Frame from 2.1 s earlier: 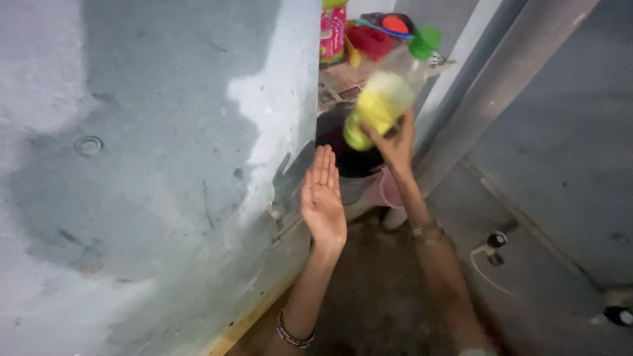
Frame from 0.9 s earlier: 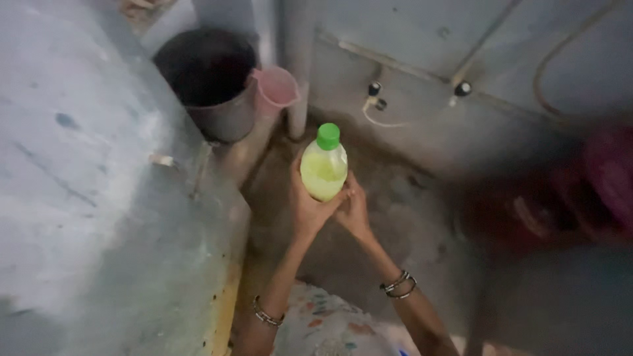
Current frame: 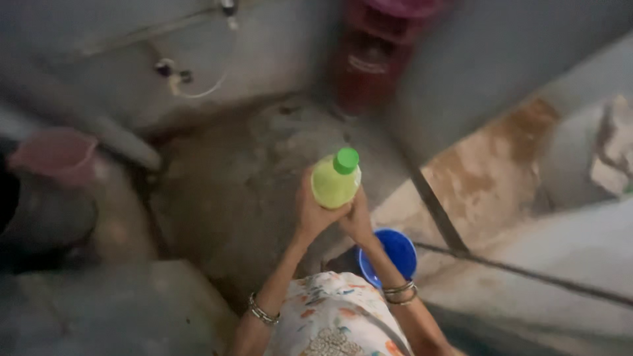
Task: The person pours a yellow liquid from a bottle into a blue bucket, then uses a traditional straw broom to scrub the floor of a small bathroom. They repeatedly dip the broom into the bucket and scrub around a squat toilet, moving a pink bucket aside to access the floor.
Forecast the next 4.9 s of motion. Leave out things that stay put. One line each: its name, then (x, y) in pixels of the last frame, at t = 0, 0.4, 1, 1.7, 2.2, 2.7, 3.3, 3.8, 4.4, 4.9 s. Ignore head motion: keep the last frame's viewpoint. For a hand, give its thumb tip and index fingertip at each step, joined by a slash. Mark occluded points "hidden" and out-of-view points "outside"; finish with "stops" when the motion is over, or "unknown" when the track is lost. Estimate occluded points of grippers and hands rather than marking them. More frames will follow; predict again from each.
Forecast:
clear bottle of yellow liquid: (334, 183) (372, 199) (433, 248) (470, 282) (455, 255) (449, 242) (441, 236) (436, 237) (415, 224) (394, 222)
green bottle cap: (346, 160) (395, 182) (475, 246) (535, 298) (535, 281) (521, 267) (498, 263) (503, 266) (503, 276) (487, 288)
left hand: (350, 203)/(323, 166) (379, 224)/(371, 179) (430, 272)/(444, 228) (458, 302)/(491, 274) (443, 268)/(469, 244) (439, 254)/(466, 233) (429, 246)/(454, 227) (421, 244)/(449, 222) (401, 235)/(429, 215) (382, 229)/(404, 213)
right hand: (326, 207)/(336, 178) (350, 222)/(383, 195) (488, 240)/(508, 275) (522, 276)/(540, 298) (520, 270)/(535, 282) (511, 264)/(523, 261) (503, 255)/(496, 261) (490, 272)/(501, 253) (493, 275)/(505, 268) (477, 284)/(489, 281)

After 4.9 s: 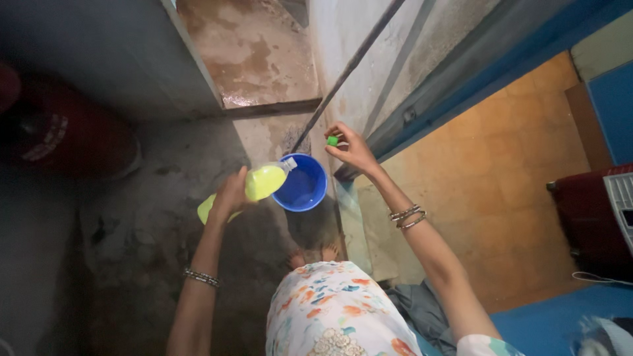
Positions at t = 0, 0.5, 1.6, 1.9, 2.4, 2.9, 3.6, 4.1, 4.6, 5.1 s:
clear bottle of yellow liquid: (252, 187) (247, 193) (244, 194) (245, 192) (255, 183) (280, 188) (296, 186) (299, 184) (302, 182) (304, 182)
green bottle cap: (332, 140) (337, 140) (338, 142) (338, 141) (340, 137) (320, 152) (330, 160) (335, 159) (338, 156) (344, 158)
left hand: (255, 203)/(247, 174) (252, 208)/(243, 180) (250, 209)/(238, 182) (249, 209)/(238, 180) (262, 199)/(243, 168) (289, 202)/(270, 167) (300, 204)/(288, 165) (302, 202)/(296, 163) stops
right hand: (327, 148)/(327, 135) (330, 147)/(332, 134) (331, 148)/(334, 136) (332, 147)/(334, 135) (335, 144)/(340, 130) (327, 158)/(316, 146) (330, 156)/(327, 141) (342, 163)/(338, 152) (342, 155)/(344, 149) (341, 163)/(348, 155)

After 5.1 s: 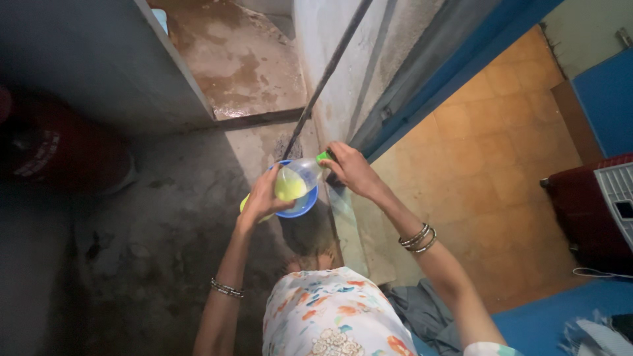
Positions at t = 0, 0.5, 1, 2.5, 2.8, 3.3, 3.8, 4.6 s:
clear bottle of yellow liquid: (289, 185) (293, 186) (301, 182) (298, 288) (285, 351) outside outside hidden
green bottle cap: (323, 158) (326, 157) (333, 153) (278, 355) outside outside outside hidden
left hand: (292, 203)/(280, 164) (299, 203)/(290, 166) (309, 200)/(297, 163) (279, 314)/(314, 277) outside/(310, 331) outside outside outside
right hand: (321, 163)/(328, 155) (319, 161)/(328, 152) (323, 164)/(331, 150) (289, 312)/(314, 312) outside outside outside unknown

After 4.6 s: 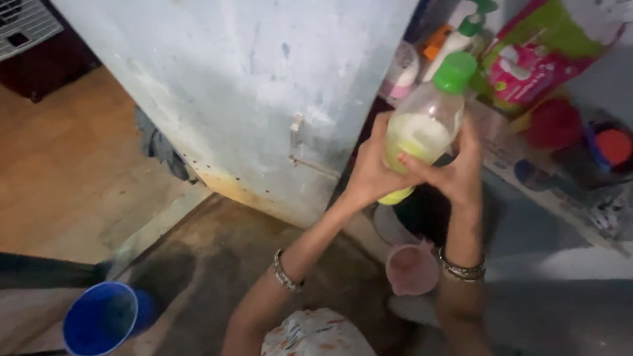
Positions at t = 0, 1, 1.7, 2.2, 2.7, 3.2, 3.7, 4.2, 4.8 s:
clear bottle of yellow liquid: (419, 133) (504, 59) (502, 58) (493, 69) (493, 69) hidden hidden hidden hidden
green bottle cap: (455, 72) outside outside outside hidden hidden hidden hidden hidden
left hand: (428, 173)/(402, 114) (501, 94)/(480, 32) (491, 96)/(472, 37) (461, 132)/(434, 77) (318, 188)/(271, 146) (148, 253)/(83, 244) outside outside outside
right hand: (404, 155)/(437, 102) (487, 68)/(542, 22) (475, 75)/(543, 39) (471, 113)/(552, 93) (345, 175)/(372, 127) (178, 222)/(182, 177) outside outside outside

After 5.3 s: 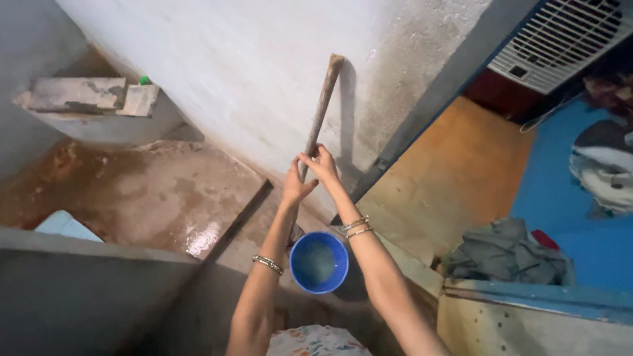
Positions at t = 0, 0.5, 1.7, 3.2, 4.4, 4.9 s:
wooden-handled mop: (310, 150) (332, 184) (431, 272) (369, 233) (348, 267) (345, 270)
left hand: (318, 180)/(298, 154) (311, 210)/(306, 189) (406, 272)/(401, 262) (366, 243)/(361, 236) (355, 267)/(356, 257) (352, 269)/(351, 265)
right hand: (298, 151)/(306, 147) (315, 168)/(318, 186) outside (356, 224)/(362, 244) (338, 256)/(342, 270) (333, 259)/(338, 271)

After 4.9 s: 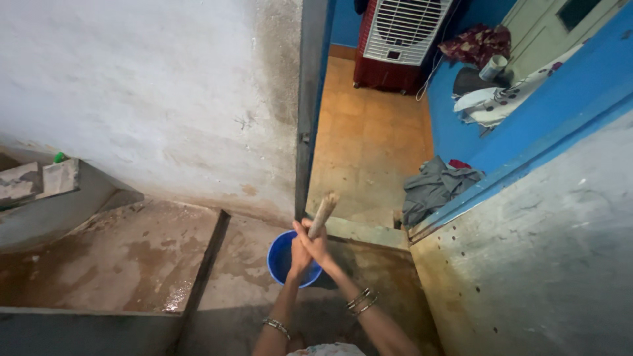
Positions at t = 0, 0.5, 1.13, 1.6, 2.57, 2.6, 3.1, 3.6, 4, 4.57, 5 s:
wooden-handled mop: (312, 235) (316, 219) (314, 232) (317, 213) (330, 184) (330, 184) (325, 233) (350, 251) (360, 292) (370, 298) (365, 310)
left hand: (317, 232)/(316, 231) (319, 219)/(319, 216) (317, 229)/(318, 227) (321, 216)/(322, 212) (331, 198)/(327, 195) (332, 198)/(328, 195) (328, 238)/(326, 231) (345, 253)/(329, 239) (360, 299)/(361, 291) (330, 288)/(321, 284) (339, 277)/(343, 281)
right hand: (295, 225)/(304, 235) (299, 207)/(312, 221) (298, 220)/(310, 232) (300, 202)/(313, 215) (311, 175)/(323, 193) (311, 174)/(323, 192) (311, 220)/(319, 230) (302, 246)/(308, 239) (331, 295)/(337, 292) (351, 301)/(358, 306) (382, 327)/(385, 332)

